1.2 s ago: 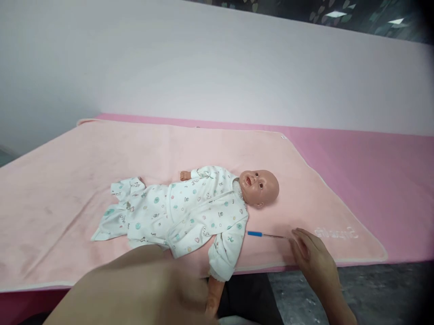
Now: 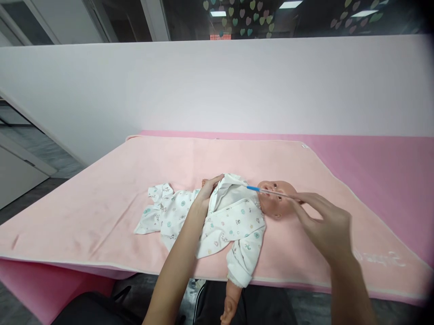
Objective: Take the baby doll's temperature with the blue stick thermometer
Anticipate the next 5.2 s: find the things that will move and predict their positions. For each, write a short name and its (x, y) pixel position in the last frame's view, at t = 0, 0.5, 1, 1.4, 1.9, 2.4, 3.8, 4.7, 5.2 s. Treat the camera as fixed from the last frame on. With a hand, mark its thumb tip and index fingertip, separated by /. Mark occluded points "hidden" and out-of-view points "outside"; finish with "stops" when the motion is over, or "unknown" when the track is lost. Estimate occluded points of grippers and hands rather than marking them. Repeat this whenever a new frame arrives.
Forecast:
left hand: (226, 176)/(227, 181) (230, 195)/(235, 177) (214, 196)/(226, 186) (214, 200)/(224, 195) (231, 177)/(224, 188) (230, 178)/(224, 189) (231, 178)/(224, 189) (233, 176)/(229, 169) (256, 203)/(252, 200)
right hand: (293, 204)/(288, 201) (245, 181)/(243, 181) (255, 189)/(248, 190) (266, 193)/(262, 192) (288, 179)/(278, 180) (287, 181)/(278, 184) (287, 183)/(279, 186) (291, 182)/(282, 182) (291, 174)/(287, 176)

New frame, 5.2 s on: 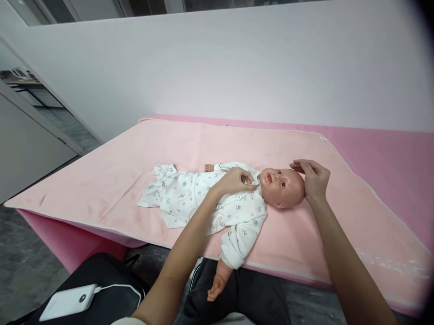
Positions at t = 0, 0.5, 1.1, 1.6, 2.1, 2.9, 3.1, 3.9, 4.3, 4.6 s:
blue stick thermometer: hidden hidden (251, 131) (248, 135) (301, 237) (306, 238) stops
white patterned doll shirt: (235, 204) (236, 200) (234, 203) (235, 203) (234, 204) (227, 201) stops
right hand: (301, 161)/(296, 163) (242, 170)/(242, 173) (283, 132)/(276, 136) (283, 135)/(277, 135) (327, 248)/(322, 244) (255, 191)/(252, 185) stops

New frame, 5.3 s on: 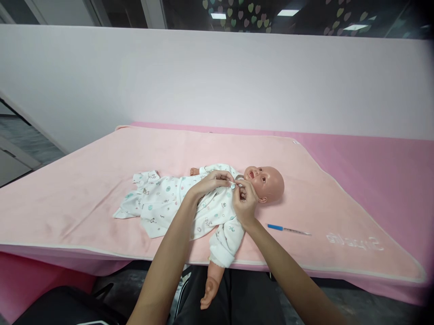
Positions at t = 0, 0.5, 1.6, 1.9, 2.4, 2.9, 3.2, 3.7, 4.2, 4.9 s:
white patterned doll shirt: (214, 204) (214, 205) (206, 209) stops
left hand: (233, 185)/(234, 184) (232, 183)/(234, 178) (216, 195)/(217, 195) (217, 205)/(219, 196) (218, 199)/(224, 192) (218, 197)/(221, 191) (217, 198)/(221, 192) stops
right hand: (239, 187)/(234, 183) (233, 187)/(230, 176) (222, 193)/(215, 188) (222, 193)/(219, 191) (224, 192)/(221, 192) (225, 191)/(223, 193) (226, 190)/(220, 188) (226, 190)/(220, 189) (226, 191)/(220, 189) (223, 193)/(218, 191)

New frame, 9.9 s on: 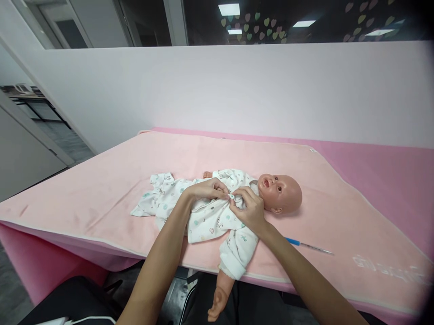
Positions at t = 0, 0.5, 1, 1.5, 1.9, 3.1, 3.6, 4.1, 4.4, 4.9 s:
left hand: (230, 200)/(226, 203) (218, 207)/(211, 207) (217, 207)/(216, 201) (217, 210)/(216, 207) (217, 211)/(217, 206) (213, 214)/(216, 215) (205, 208)/(204, 207) (216, 210)/(217, 208) (215, 211)/(217, 209) (209, 215)/(212, 218)
right hand: (235, 199)/(233, 196) (236, 198)/(235, 195) (224, 207)/(220, 197) (224, 208)/(221, 202) (225, 206)/(224, 205) stops

